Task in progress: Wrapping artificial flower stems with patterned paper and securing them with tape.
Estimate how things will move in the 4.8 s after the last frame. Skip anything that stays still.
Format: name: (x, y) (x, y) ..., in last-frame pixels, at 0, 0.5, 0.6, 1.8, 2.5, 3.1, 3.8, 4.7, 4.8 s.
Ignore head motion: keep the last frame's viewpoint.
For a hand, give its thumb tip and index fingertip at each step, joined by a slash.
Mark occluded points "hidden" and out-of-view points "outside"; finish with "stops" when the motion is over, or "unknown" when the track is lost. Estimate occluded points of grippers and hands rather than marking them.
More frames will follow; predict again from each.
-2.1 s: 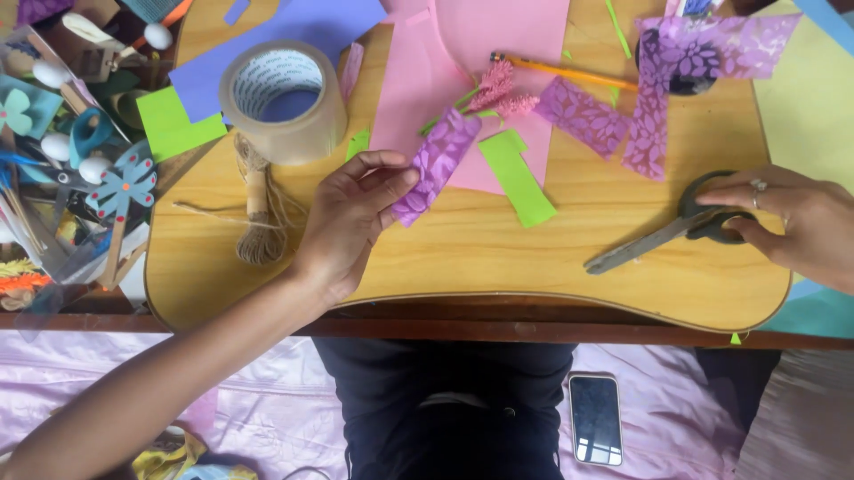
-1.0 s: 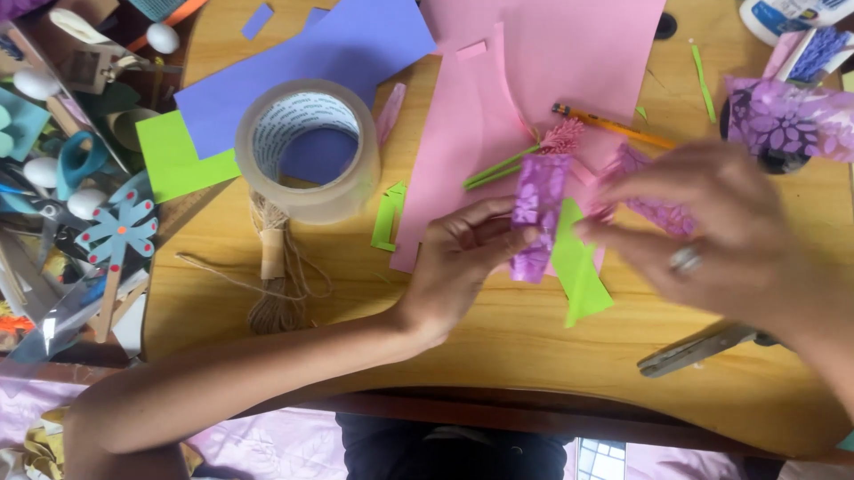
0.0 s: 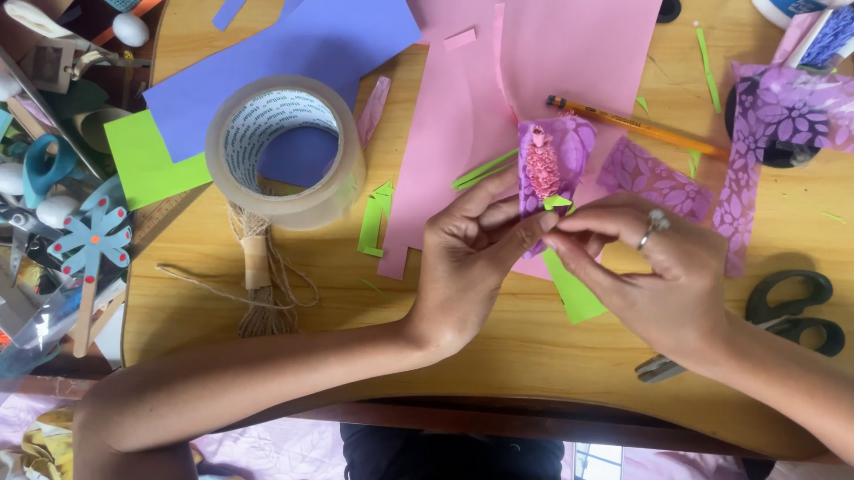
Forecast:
purple floral patterned paper piece: (558, 167) (541, 159) (553, 148) (458, 43) (515, 70) (527, 111) (525, 112) (527, 109) (529, 105)
pink paper flower with green stem and leaf: (544, 180) (583, 191) (569, 184) (465, 30) (528, 98) (564, 113) hidden hidden hidden
pink paper flower with plain green stem: (500, 161) (500, 161) (500, 161) (500, 161) (573, 156) (589, 119) (550, 141) (558, 128) (559, 123)
left hand: (550, 223)/(541, 163) (542, 200)/(548, 156) (549, 210)/(554, 165) (478, 52)/(474, 42) (513, 124)/(517, 98) (530, 153)/(516, 121) (540, 161)/(537, 126) (547, 154)/(550, 137) (547, 149)/(559, 128)
right hand: (549, 238)/(558, 225) (564, 242)/(582, 218) (556, 236)/(566, 216) (535, 171)/(518, 158) (572, 211)/(584, 187) (534, 178)/(548, 170) (543, 206)/(560, 170) (548, 177)/(570, 152) (547, 179)/(572, 149)

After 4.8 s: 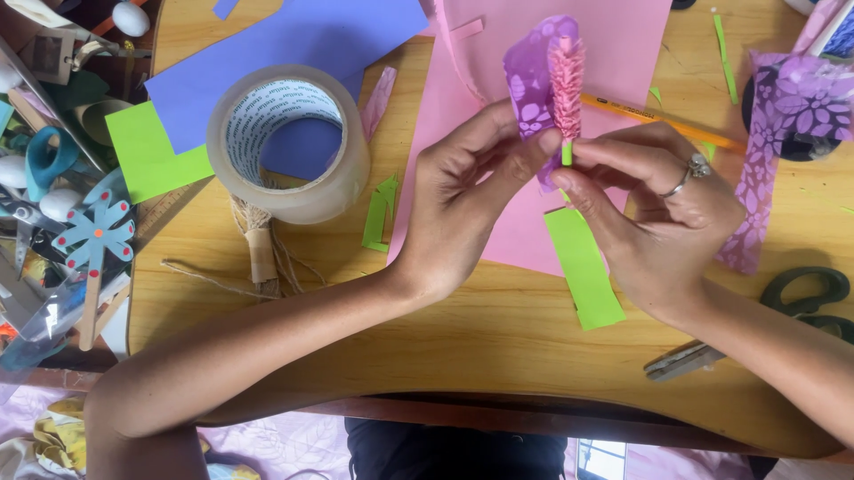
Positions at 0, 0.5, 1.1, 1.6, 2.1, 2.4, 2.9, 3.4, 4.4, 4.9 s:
purple floral patterned paper piece: (536, 96) (548, 93) (558, 105) (569, 125) (578, 178) (579, 176) (585, 150) (503, 48) (530, 73) (523, 73)
pink paper flower with green stem and leaf: hidden hidden hidden (515, 120) (515, 120) (515, 120) (515, 120) (534, 157) (579, 81) (563, 98)
pink paper flower with plain green stem: (567, 115) (555, 109) (558, 110) (570, 122) (575, 193) (576, 182) (587, 140) (507, 42) (546, 81) (536, 84)
left hand: (555, 142)/(568, 120) (568, 157)/(576, 120) (564, 151)/(576, 101) (575, 172)/(574, 86) (576, 216)/(593, 194) (575, 211)/(593, 182) (581, 194)/(593, 137) (517, 68)/(518, 22) (554, 134)/(556, 88) (549, 145)/(558, 119)
right hand: (554, 173)/(580, 142) (564, 157)/(581, 143) (564, 170)/(602, 130) (601, 137)/(632, 81) (572, 143)/(585, 123) (590, 117)/(586, 87) (614, 133)/(617, 62) (551, 203)/(556, 195) (567, 135)/(579, 128) (558, 137)/(574, 135)

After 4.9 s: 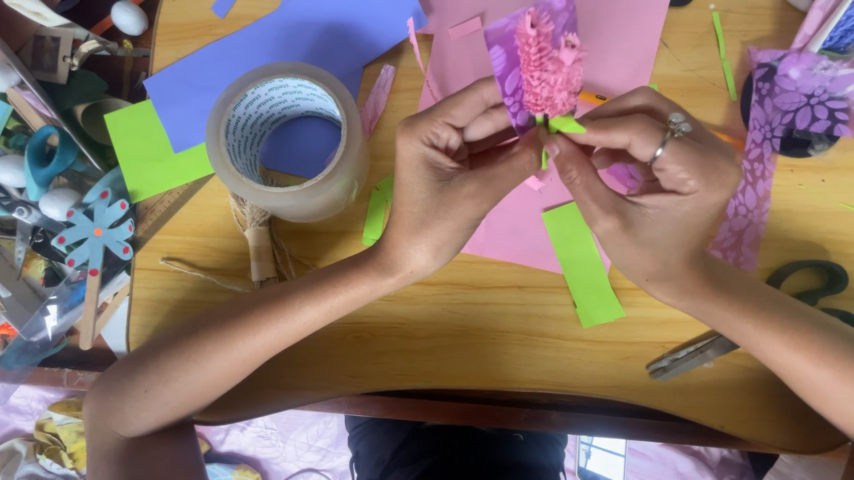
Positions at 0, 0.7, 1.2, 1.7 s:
pink paper flower with green stem and leaf: (563, 93) (593, 74) (577, 74) (559, 84)
pink paper flower with plain green stem: (536, 80) (563, 74) (553, 74) (533, 84)
left hand: (549, 141)/(558, 115) (533, 95)/(548, 64) (551, 117)/(567, 92) (563, 145)/(552, 96)
right hand: (558, 134)/(574, 131) (563, 135)/(576, 126) (556, 131)/(565, 134) (536, 133)/(546, 149)

